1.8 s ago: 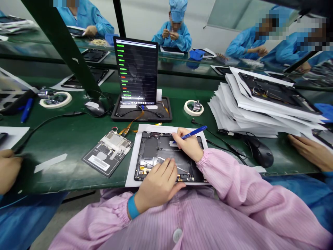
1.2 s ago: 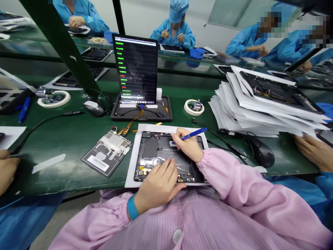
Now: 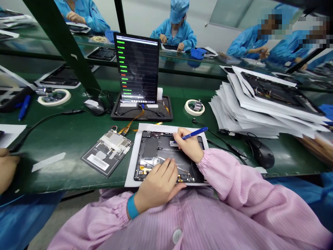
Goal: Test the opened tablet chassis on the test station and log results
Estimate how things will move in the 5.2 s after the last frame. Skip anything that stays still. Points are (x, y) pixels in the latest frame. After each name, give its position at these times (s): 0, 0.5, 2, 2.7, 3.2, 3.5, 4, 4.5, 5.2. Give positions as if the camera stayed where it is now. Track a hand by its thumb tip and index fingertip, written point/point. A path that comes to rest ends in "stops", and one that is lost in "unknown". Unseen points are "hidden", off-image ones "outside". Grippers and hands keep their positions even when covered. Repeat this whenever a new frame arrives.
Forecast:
blue marker pen: (194, 134) (193, 133) (196, 132) (196, 131) (196, 132) (197, 132) (197, 131) (216, 130) (175, 111)
right hand: (174, 134)/(181, 142) (174, 134)/(182, 142) (177, 133)/(184, 141) (177, 133)/(184, 141) (178, 132)/(185, 140) (179, 132)/(186, 140) (180, 132)/(186, 140) (189, 118)/(191, 124) (190, 118)/(188, 113)

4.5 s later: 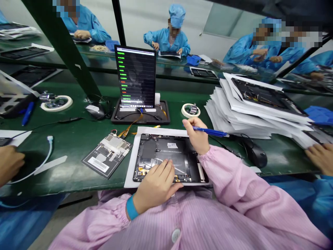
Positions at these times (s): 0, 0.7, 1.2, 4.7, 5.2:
blue marker pen: (209, 131) (171, 113) stops
left hand: (182, 184)/(175, 167) (182, 186)/(176, 170) (134, 165)/(131, 161) unknown
right hand: (184, 120)/(186, 126) (186, 120)/(183, 116) (201, 152)/(206, 156) unknown

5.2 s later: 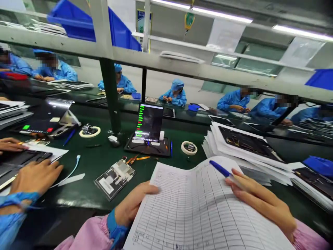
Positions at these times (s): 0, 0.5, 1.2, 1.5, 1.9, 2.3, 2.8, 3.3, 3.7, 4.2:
white paper log sheets: (200, 208) (181, 194) (179, 188) (172, 189) (167, 186) (167, 186) (169, 189) (169, 189) (169, 187) (168, 186)
clear ballpoint pen with blue end: (235, 119) (196, 173) (194, 162) (188, 175) (173, 213) (177, 225) (202, 204) (200, 195) (165, 174) (166, 179)
blue pen cap: hidden hidden hidden hidden (145, 223) (153, 229) (133, 225) (146, 223) (146, 220) (145, 220)
left hand: (161, 183)/(170, 182) (144, 203)/(150, 177) (147, 195)/(141, 168) (144, 198)/(140, 173) (153, 225)/(157, 225) (157, 230)/(151, 235) (141, 228)/(135, 224) (150, 224)/(146, 219) (150, 223)/(144, 216) (145, 214)/(142, 213)

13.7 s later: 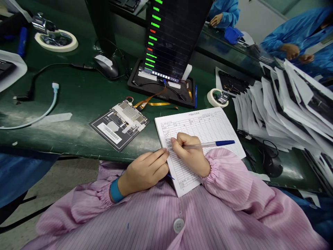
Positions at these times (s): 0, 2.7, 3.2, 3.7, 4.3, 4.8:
clear ballpoint pen with blue end: (203, 145) hidden (310, 207) hidden hidden (212, 139)

